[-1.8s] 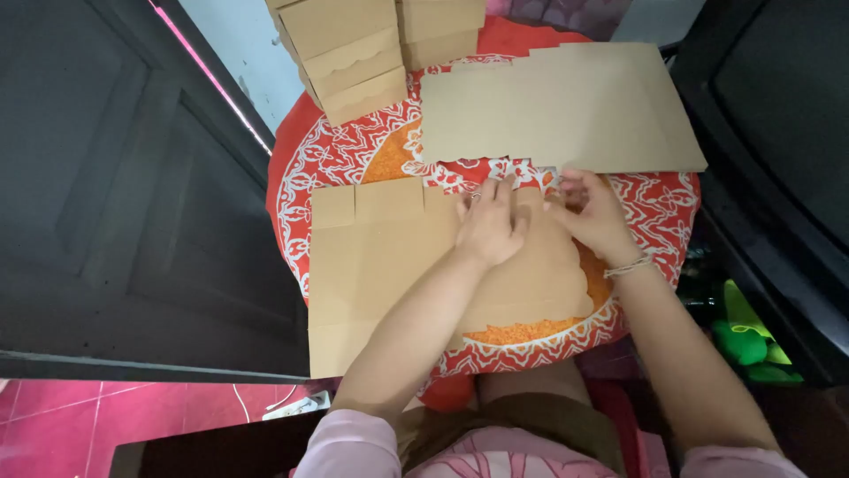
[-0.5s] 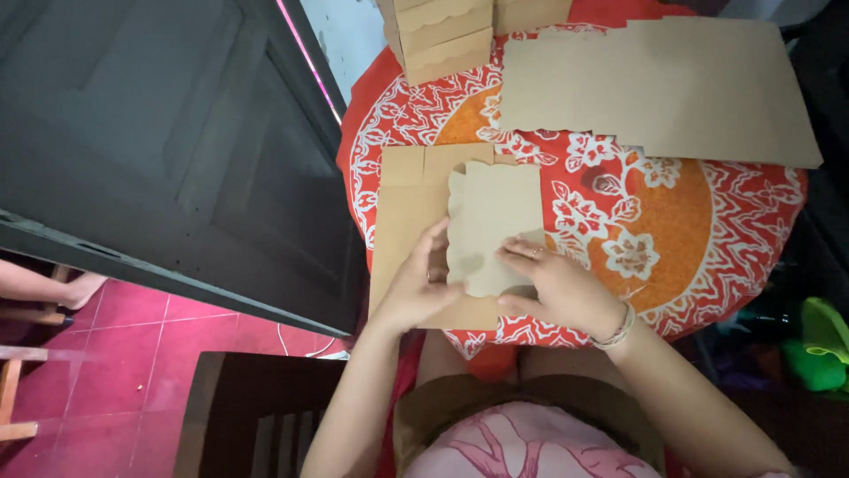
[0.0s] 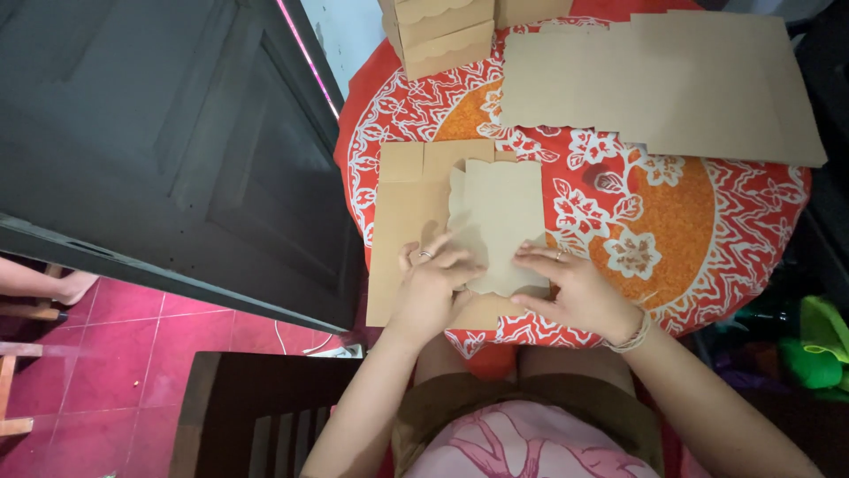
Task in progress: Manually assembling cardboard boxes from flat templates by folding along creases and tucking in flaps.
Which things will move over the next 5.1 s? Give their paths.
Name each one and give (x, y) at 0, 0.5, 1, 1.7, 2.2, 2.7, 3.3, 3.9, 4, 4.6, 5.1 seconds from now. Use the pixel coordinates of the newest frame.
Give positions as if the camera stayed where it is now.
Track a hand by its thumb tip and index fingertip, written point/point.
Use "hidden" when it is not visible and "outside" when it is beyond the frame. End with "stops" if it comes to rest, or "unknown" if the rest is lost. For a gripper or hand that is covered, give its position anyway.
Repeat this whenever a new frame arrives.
brown cardboard box template with scalloped edges: (464, 234) (464, 232) (466, 232) (466, 233) (463, 232) (462, 233) (463, 230) (462, 233) (464, 233) (502, 244) (515, 257)
left hand: (473, 292)/(483, 275) (497, 268)/(479, 254) (511, 316)/(502, 265) (511, 322)/(495, 268) (509, 334)/(490, 276) (510, 334)/(504, 277) (509, 313)/(477, 272) (495, 310)/(473, 270) (484, 309)/(447, 262) (598, 343)/(584, 250) (630, 341)/(627, 283)
right hand: (515, 300)/(510, 262) (521, 269)/(517, 259) (521, 314)/(518, 271) (520, 325)/(532, 277) (519, 328)/(530, 278) (519, 330)/(513, 280) (524, 336)/(527, 277) (528, 338)/(529, 279) (528, 321)/(530, 278) (586, 303)/(591, 302) (677, 324)/(699, 287)

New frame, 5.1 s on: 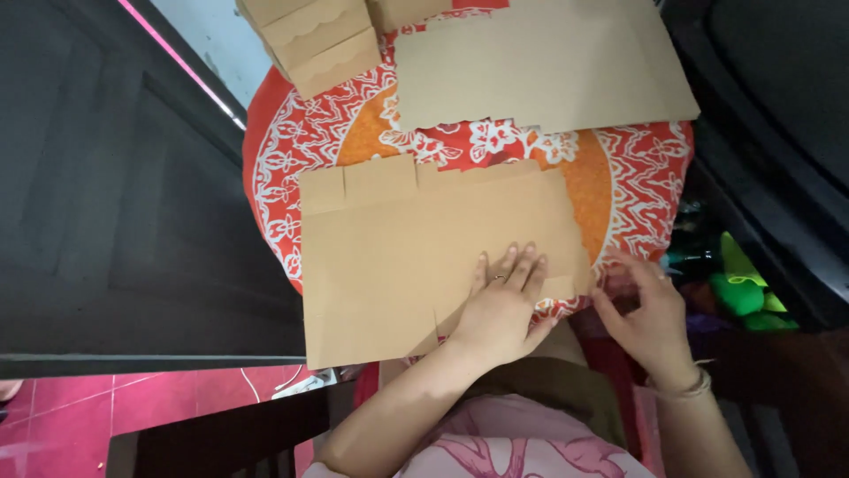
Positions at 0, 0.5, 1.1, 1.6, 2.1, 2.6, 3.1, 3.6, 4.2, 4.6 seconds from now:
left hand: (555, 317)/(544, 261) (565, 318)/(565, 267) (562, 328)/(572, 273) (562, 335)/(570, 273) (533, 307)/(528, 275) (516, 269)/(516, 262) (519, 314)/(508, 276) (529, 316)/(509, 275) (512, 317)/(490, 276) (521, 338)/(524, 291)
right hand: (597, 290)/(608, 251) (575, 265)/(588, 244) (590, 309)/(584, 280) (593, 313)/(587, 274) (568, 303)/(571, 261) (555, 260)/(559, 247) (552, 315)/(538, 278) (544, 322)/(540, 266) (550, 313)/(543, 264) (588, 272)/(610, 231)

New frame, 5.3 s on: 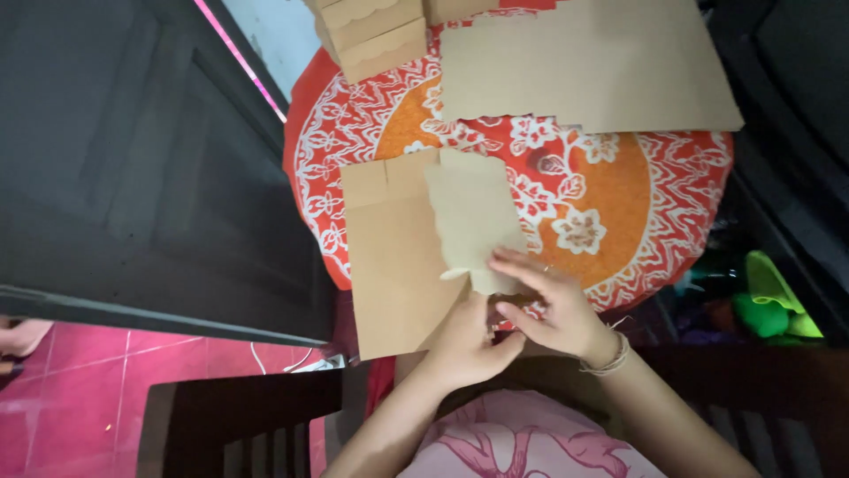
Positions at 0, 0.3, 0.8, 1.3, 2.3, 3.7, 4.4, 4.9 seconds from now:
brown cardboard box template with scalloped edges: (442, 243) (436, 245) (432, 241) (433, 240) (434, 243) (469, 241) stops
left hand: (523, 335)/(517, 271) (457, 337)/(439, 289) (450, 283)/(455, 271) (425, 304)/(446, 283) (471, 324)/(451, 268) (435, 312)/(409, 275) stops
right hand: (501, 308)/(491, 264) (485, 294)/(476, 278) (489, 268)/(481, 267) (485, 288)/(484, 273) (482, 344)/(499, 271) (551, 249)/(559, 204) (558, 226)/(573, 165) (608, 244)/(648, 196)

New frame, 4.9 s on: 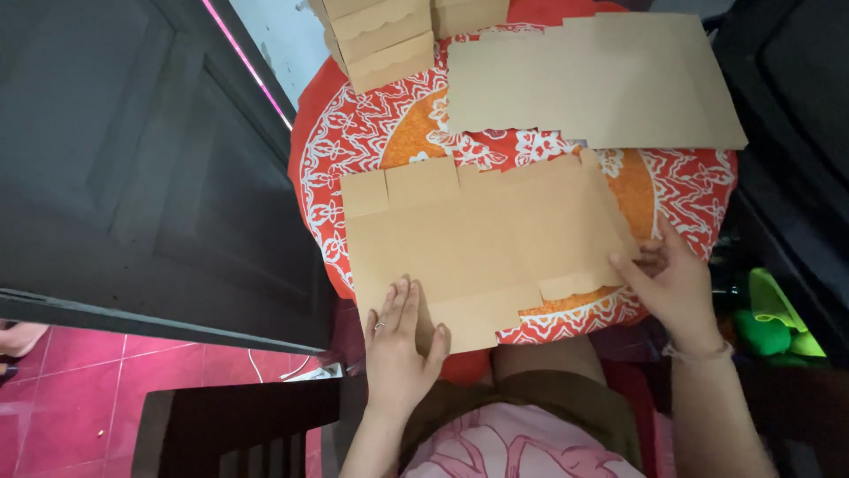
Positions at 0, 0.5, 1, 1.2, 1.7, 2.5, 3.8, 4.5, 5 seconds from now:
brown cardboard box template with scalloped edges: (480, 252) (505, 205) (459, 181) (480, 223) (528, 219) (556, 228) stops
left hand: (438, 328)/(414, 285) (458, 319)/(437, 264) (335, 190)/(357, 171) (335, 188)/(380, 170) (400, 241)/(399, 211) (443, 374)/(462, 268) (474, 265)/(461, 276) (470, 258)/(455, 277) (485, 283)/(475, 291)
right hand: (617, 260)/(657, 213) (656, 202)/(678, 185) (571, 337)/(550, 322) (618, 285)/(595, 288) (679, 186)/(645, 177) (496, 343)/(485, 292) (504, 313)/(489, 294) (479, 295)/(473, 310) (489, 300)/(489, 320)

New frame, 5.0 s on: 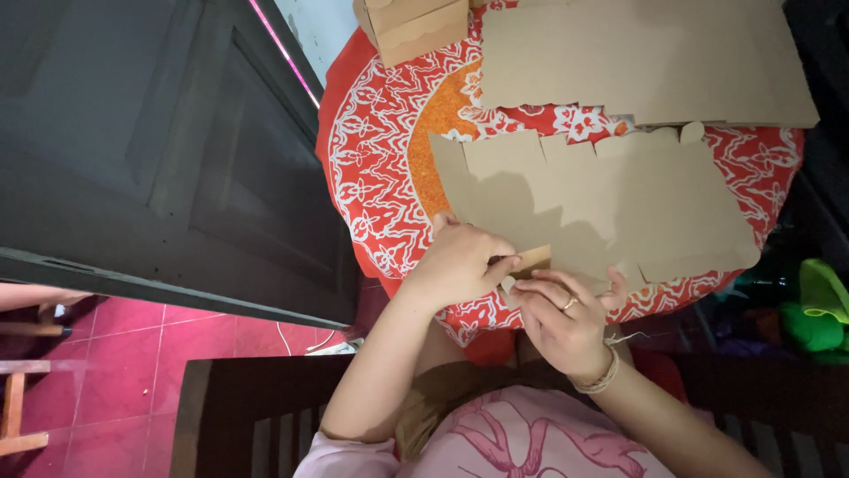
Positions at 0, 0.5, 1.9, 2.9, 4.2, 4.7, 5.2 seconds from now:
left hand: (513, 265)/(502, 273) (507, 268)/(497, 277) (488, 280)/(499, 267) (482, 276)/(499, 265) (488, 246)/(490, 248) stops
right hand: (518, 285)/(517, 304) (522, 279)/(525, 304) (523, 276)/(520, 298) (515, 271)/(516, 295) (516, 262)/(515, 283) (517, 259)/(511, 280) (512, 259)/(502, 269)

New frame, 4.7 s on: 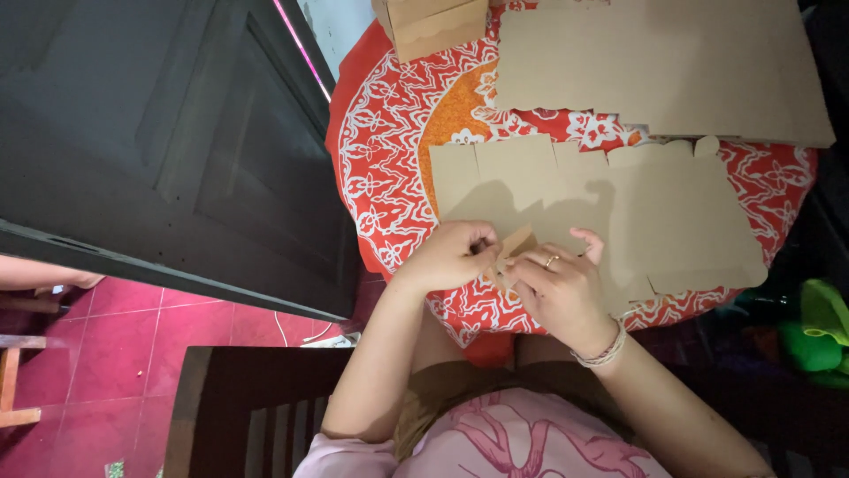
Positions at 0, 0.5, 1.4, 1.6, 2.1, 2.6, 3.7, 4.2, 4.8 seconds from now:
left hand: (498, 252)/(497, 254) (492, 250)/(494, 253) (497, 273)/(501, 263) (490, 285)/(498, 268) (491, 284)/(508, 266) (497, 278)/(504, 268) (493, 296)/(496, 278) (498, 294)/(497, 280) (502, 293)/(500, 278)
right hand: (525, 265)/(519, 285) (520, 265)/(509, 274) (513, 277)/(507, 280) (512, 280)/(515, 287) (517, 283)/(511, 291) (517, 279)/(516, 288) (503, 275)/(512, 283) (522, 283)/(524, 266) (532, 287)/(531, 276)

